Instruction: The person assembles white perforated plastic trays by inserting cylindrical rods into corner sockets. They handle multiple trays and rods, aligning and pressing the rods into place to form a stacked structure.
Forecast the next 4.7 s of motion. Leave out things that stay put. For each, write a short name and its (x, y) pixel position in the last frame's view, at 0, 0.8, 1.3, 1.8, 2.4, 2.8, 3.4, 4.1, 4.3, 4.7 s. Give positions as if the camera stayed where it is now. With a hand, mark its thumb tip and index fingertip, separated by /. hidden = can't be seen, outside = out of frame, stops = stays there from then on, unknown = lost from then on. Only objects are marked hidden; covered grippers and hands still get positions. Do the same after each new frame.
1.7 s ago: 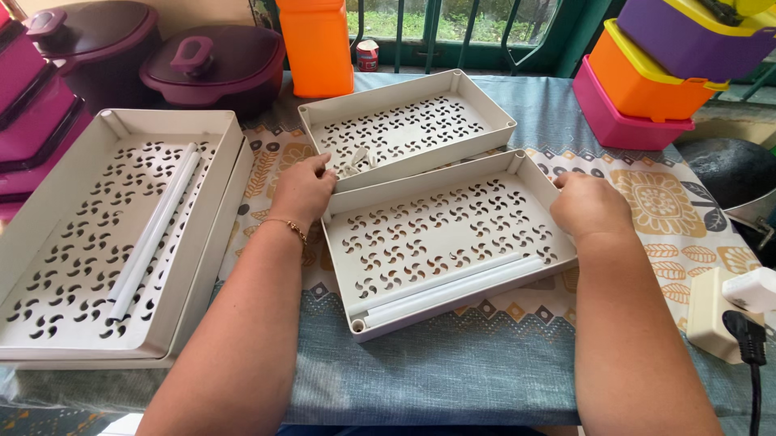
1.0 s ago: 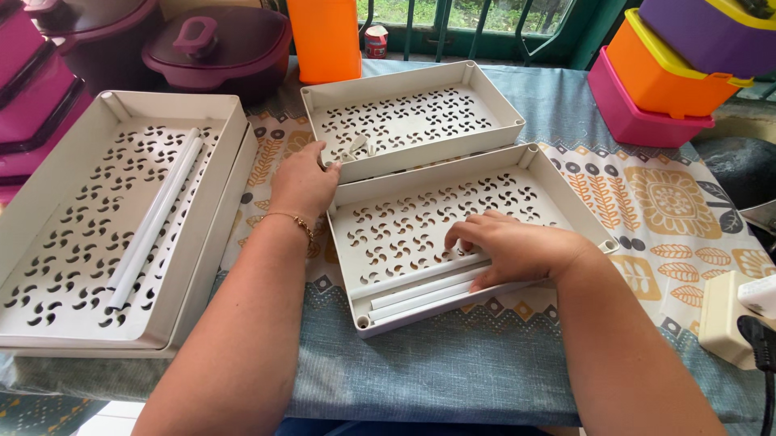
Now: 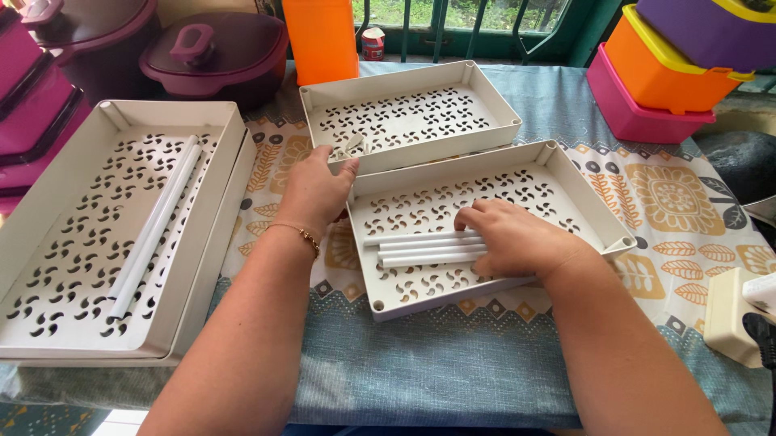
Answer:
white perforated plastic tray: (479, 223) (514, 225) stops
bunch of white rods: (451, 247) (546, 143) (527, 156) (533, 152) (461, 146) (431, 138) (461, 144) (452, 136) (469, 136) (385, 93)
white cylindrical rod: hidden hidden hidden hidden (504, 138) (562, 122) (541, 132) (559, 130) (541, 125) (567, 130)
left hand: (357, 162)/(329, 148) (407, 188)/(407, 161) (442, 212)/(446, 172) (484, 246)/(489, 232) (467, 224)/(475, 216) (452, 207)/(465, 195) (460, 218)/(473, 217) (456, 212)/(470, 184) (461, 216)/(474, 209) (408, 175)/(410, 177)
right hand: (488, 270)/(457, 231) (507, 178)/(504, 161) (491, 180)/(487, 163) (510, 169)/(494, 150) (490, 179)/(468, 155) (541, 159)/(524, 143) (483, 180)/(473, 176) (499, 172)/(488, 163) (485, 182)/(473, 168) (536, 157)/(500, 159)

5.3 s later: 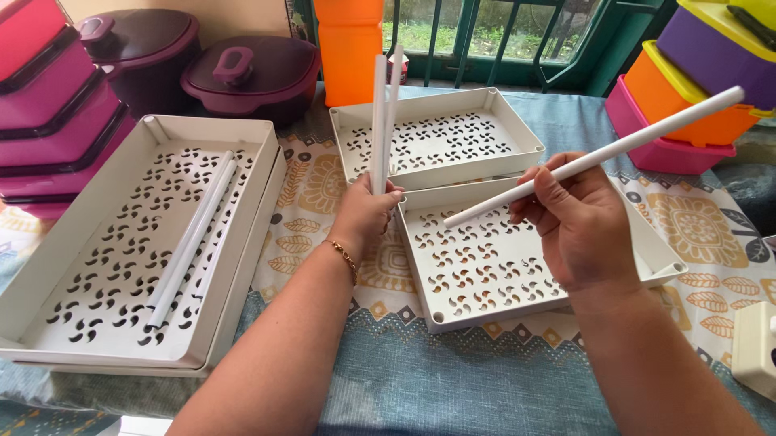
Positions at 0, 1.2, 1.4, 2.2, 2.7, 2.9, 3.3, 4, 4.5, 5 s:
bunch of white rods: (383, 133) (387, 146) (387, 148) (382, 153) (379, 152) (380, 141) (383, 131) (359, 111) (394, 205) (347, 219)
white cylindrical rod: (588, 161) (455, 122) (448, 119) (440, 110) (426, 119) (427, 121) (425, 121) stops
left hand: (400, 192)/(392, 188) (405, 204)/(400, 197) (404, 204)/(399, 197) (405, 205)/(401, 199) (407, 206)/(400, 197) (407, 199)/(402, 191) (404, 198)/(402, 188) (341, 177)/(333, 174) (369, 227)/(369, 213) (416, 205)/(411, 163)
right hand: (547, 170)/(545, 168) (424, 162)/(427, 155) (420, 162)/(424, 157) (422, 155)/(419, 152) (414, 162)/(411, 161) (417, 167)/(411, 162) (415, 172)/(404, 174) stops

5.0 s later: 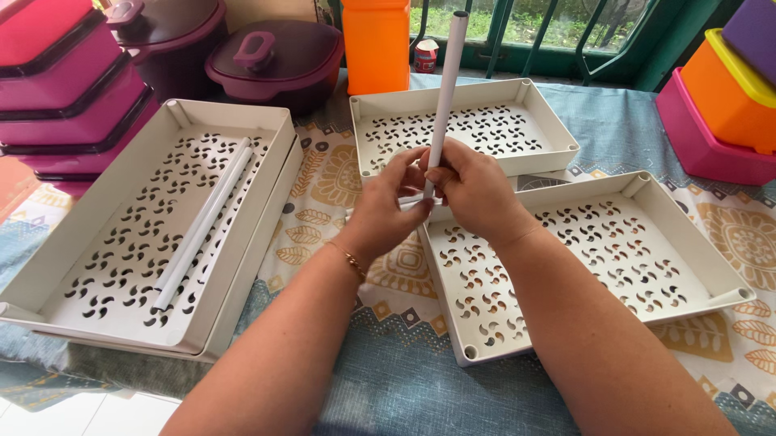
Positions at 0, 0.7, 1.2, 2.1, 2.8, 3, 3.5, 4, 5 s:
left hand: (433, 203)/(430, 158) (436, 184)/(439, 175) (441, 192)/(431, 190) (438, 188)/(435, 183) (442, 189)/(432, 185) (439, 189)/(437, 181) (441, 195)/(431, 188) (433, 189)/(440, 181) (438, 195)/(438, 185)
right hand: (430, 169)/(424, 166) (424, 159)/(434, 157) (430, 159)/(426, 149) (431, 158)/(429, 150) (435, 154)/(432, 134) (432, 156)/(431, 146) (429, 163)/(439, 148) (428, 168)/(438, 152) (430, 160)/(434, 150)

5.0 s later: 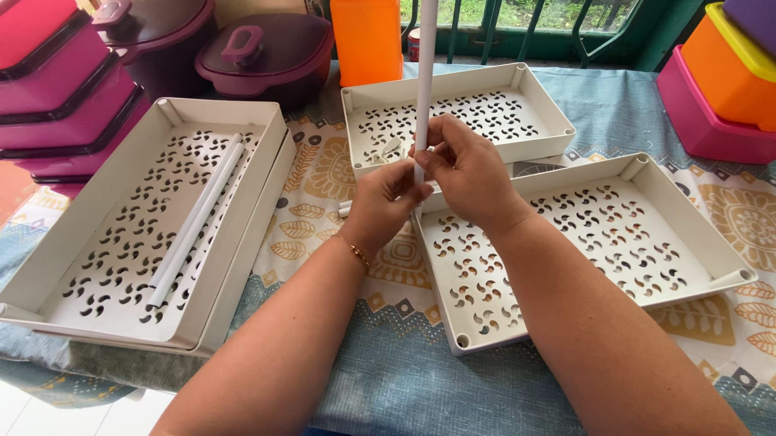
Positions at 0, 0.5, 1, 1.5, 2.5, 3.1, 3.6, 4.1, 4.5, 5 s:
right hand: (415, 153)/(418, 143) (415, 158)/(422, 143) (415, 157)/(424, 145) (414, 159)/(422, 151) (438, 128)/(420, 130) (441, 123)/(425, 126) (441, 124)/(426, 127) (441, 125)/(425, 127) (427, 136)/(410, 137) (420, 150)/(418, 148)

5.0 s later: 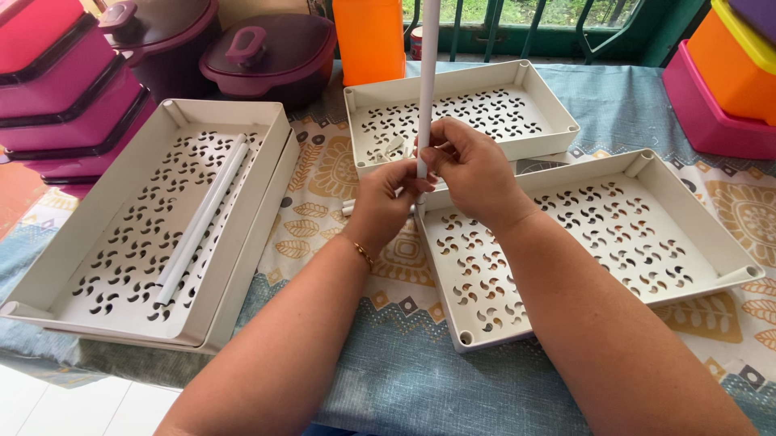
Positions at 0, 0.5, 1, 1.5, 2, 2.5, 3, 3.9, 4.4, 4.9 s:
white cylindrical rod: (426, 94) (425, 96) (422, 98) (434, 106) (478, 105) (463, 122) (483, 101) (484, 117) (479, 111) (481, 119)
left hand: (425, 183)/(432, 171) (426, 176)/(432, 167) (420, 176)/(430, 168) (410, 154)/(430, 143) (405, 133)/(419, 169) (413, 140)/(407, 175) (435, 119)/(431, 117) (437, 111)/(418, 130) (465, 28)/(434, 70) (442, 83)/(399, 75)
right hand: (422, 151)/(420, 148) (420, 156)/(423, 148) (419, 158)/(421, 150) (435, 135)/(429, 127) (440, 128)/(427, 123) (439, 140)/(417, 114) (443, 113)/(442, 97) (440, 126)/(439, 110) (411, 181)/(404, 171) (408, 171)/(414, 167)

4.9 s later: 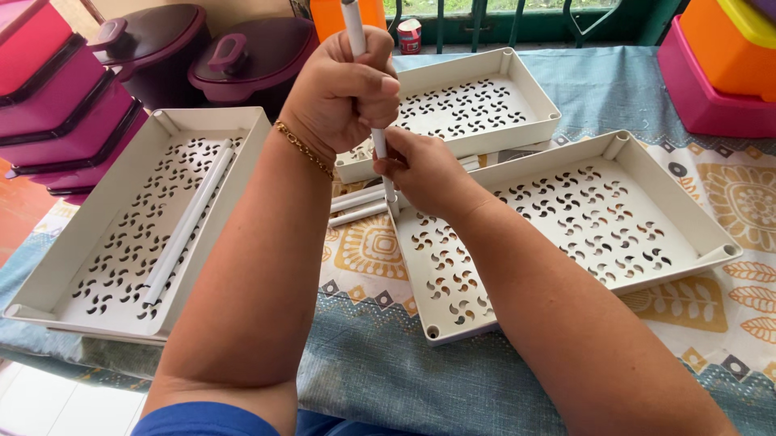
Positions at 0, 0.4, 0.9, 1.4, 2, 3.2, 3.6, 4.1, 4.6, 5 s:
white perforated plastic tray: (550, 228) (550, 228) (550, 228) (550, 228) (546, 229) (521, 213) stops
white cylindrical rod: (373, 109) (373, 107) (371, 102) (371, 72) stops
white cylindrical rod: hidden hidden hidden (385, 205) (299, 92) (430, 132) (432, 145) (404, 179) (413, 183) (411, 183)
left hand: (390, 75)/(349, 70) (364, 107)/(369, 104) (377, 210)/(369, 196) (365, 220)/(361, 210) (265, 138)/(263, 137) (423, 225)/(428, 219) (423, 241)/(427, 232) (411, 263)/(419, 251) (413, 267)/(421, 255) (415, 267)/(423, 248)
right hand: (378, 164)/(384, 160) (377, 157)/(384, 160) (380, 155)/(389, 156) (400, 167)/(418, 160) (419, 282)/(423, 281) (443, 79)/(447, 59) (435, 78)/(422, 63) (392, 141)/(381, 146) (397, 155)/(393, 158) (398, 162)/(396, 151)

